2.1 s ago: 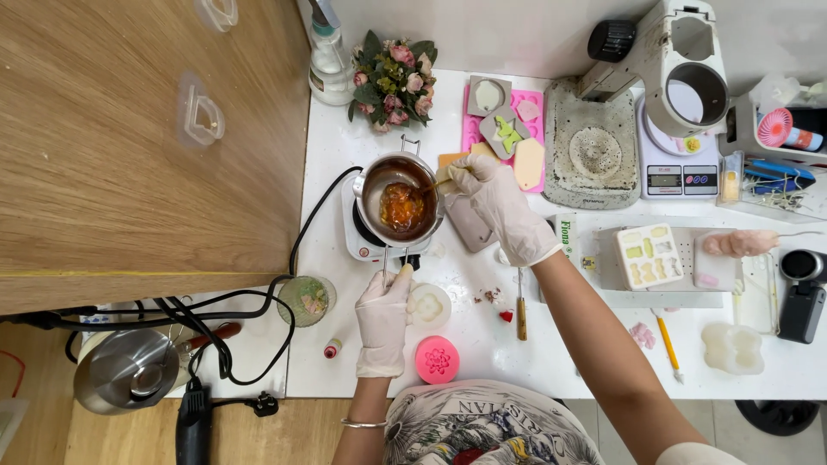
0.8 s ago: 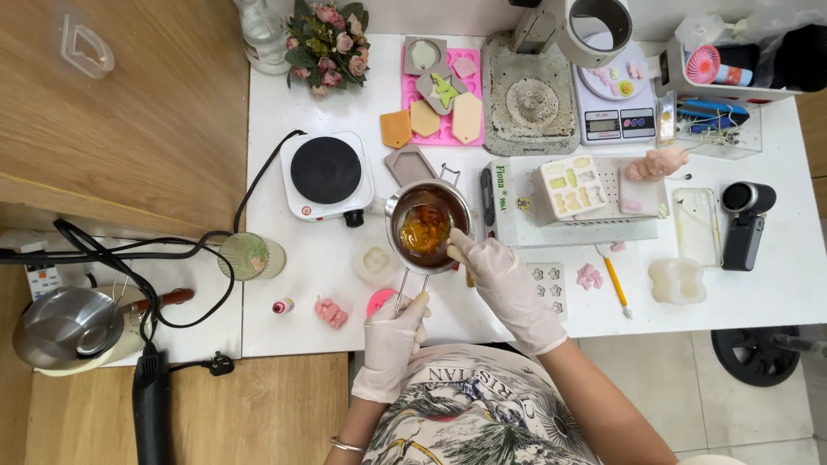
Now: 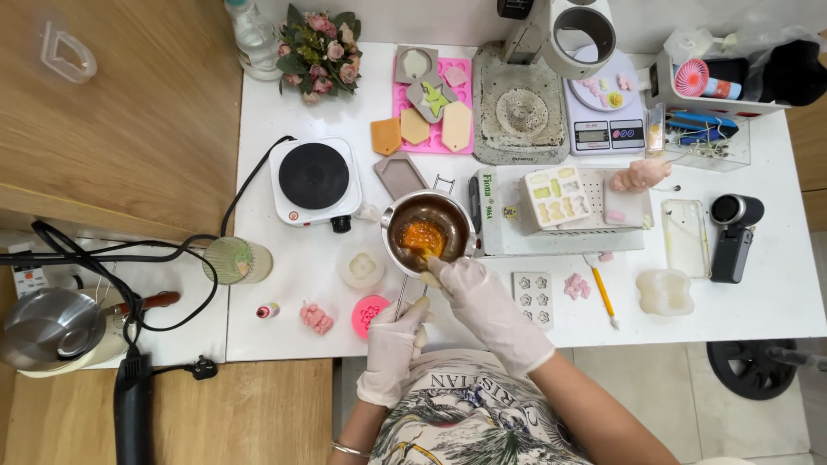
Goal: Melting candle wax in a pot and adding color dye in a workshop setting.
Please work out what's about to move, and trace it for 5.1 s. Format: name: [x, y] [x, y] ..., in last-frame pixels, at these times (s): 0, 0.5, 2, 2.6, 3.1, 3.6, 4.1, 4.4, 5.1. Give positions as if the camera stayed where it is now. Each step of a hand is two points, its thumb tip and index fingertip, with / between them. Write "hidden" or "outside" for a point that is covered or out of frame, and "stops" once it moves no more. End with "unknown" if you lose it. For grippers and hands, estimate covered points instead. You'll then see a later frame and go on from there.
steel melting pot with wire handle: [428, 234] [427, 225] [422, 215] [422, 208] [424, 208] [416, 212] [417, 217] [419, 216] [423, 218]
long gold stirring spoon: [429, 257] [434, 248] [414, 237] [425, 223] [425, 224] [430, 231] [436, 230] [436, 223] [440, 242]
left hand: [424, 301]/[427, 320] [424, 292]/[430, 310] [418, 281]/[420, 300] [421, 275]/[426, 294] [421, 276]/[425, 294] [416, 279]/[420, 295] [416, 283]/[417, 301] stops
right hand: [452, 281]/[431, 261] [441, 273]/[436, 255] [425, 270]/[422, 249] [431, 248]/[431, 228] [430, 242]/[436, 230] [439, 243]/[434, 253] [448, 245]/[442, 230] [443, 226]/[436, 248] [457, 258]/[446, 251]

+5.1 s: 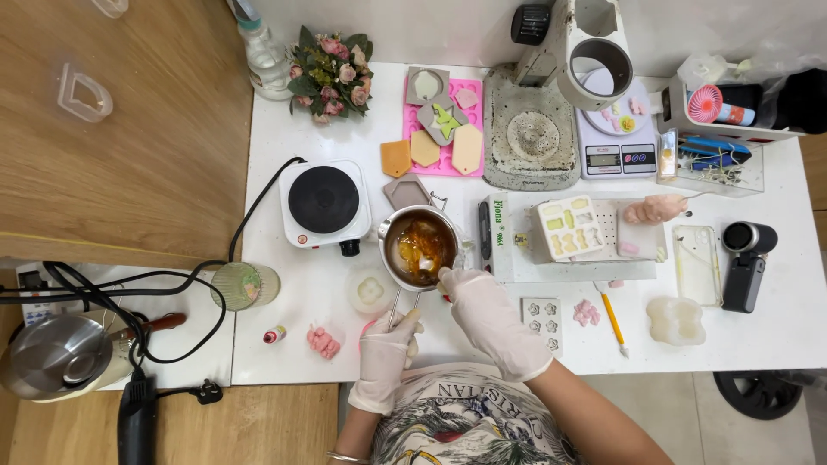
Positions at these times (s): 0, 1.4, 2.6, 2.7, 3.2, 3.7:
steel melting pot with wire handle: [421, 247] [398, 239] [420, 222] stops
long gold stirring spoon: [438, 271] [414, 252] [425, 248] [435, 239] [424, 234] [419, 237]
gray tag-shaped silicone mold: [407, 192] [435, 182] [448, 177] stops
left hand: [415, 315]/[416, 332] [399, 307]/[402, 323] [420, 279]/[421, 293] stops
right hand: [454, 289]/[444, 281] [455, 180]/[460, 176] [437, 263]/[439, 258] [435, 250]/[439, 248] [433, 259]/[432, 255] [432, 261]/[430, 258]

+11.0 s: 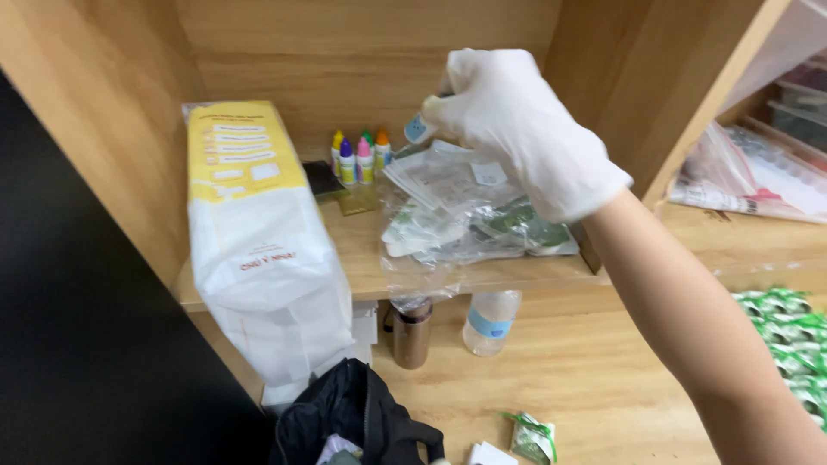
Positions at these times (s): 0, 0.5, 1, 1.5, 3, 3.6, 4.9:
long gold stirring spoon: hidden hidden hidden hidden [462, 295] [462, 295] [488, 267]
small blue dye bottle: [420, 125] [439, 316] outside [449, 439] [418, 279] [416, 264] [432, 250]
small blue bottle cap: hidden hidden hidden outside [481, 371] [481, 366] [504, 380]

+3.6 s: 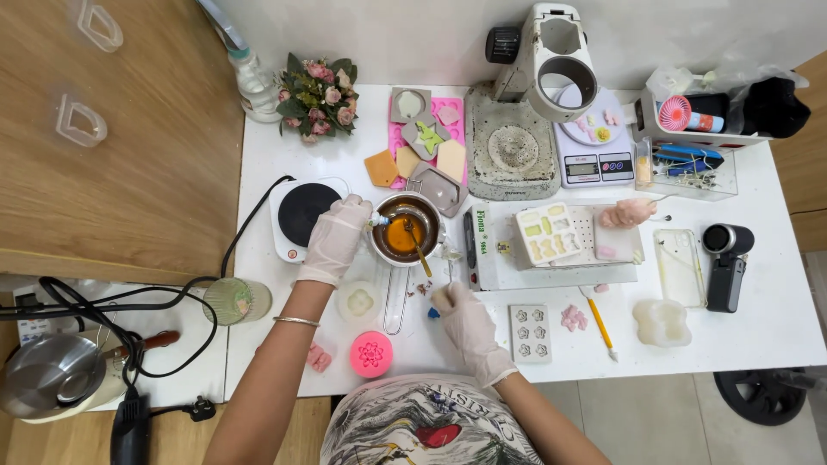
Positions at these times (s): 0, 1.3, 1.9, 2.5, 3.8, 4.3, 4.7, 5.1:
long gold stirring spoon: [419, 251] [441, 220] stops
small blue dye bottle: [372, 220] [385, 204] [381, 204] [382, 203] [329, 272] [328, 276] stops
small blue bottle cap: [434, 313] [456, 323] stops
left hand: [362, 222]/[368, 214] [371, 204]/[376, 195] [365, 203]/[369, 195] [364, 205]/[370, 196] [345, 277]/[334, 258] [345, 281]/[332, 261] stops
right hand: [431, 298]/[439, 300] [475, 212]/[451, 210] [477, 211]/[454, 208] [475, 208]/[450, 205] [452, 216]/[440, 219] [450, 213]/[437, 215] stops

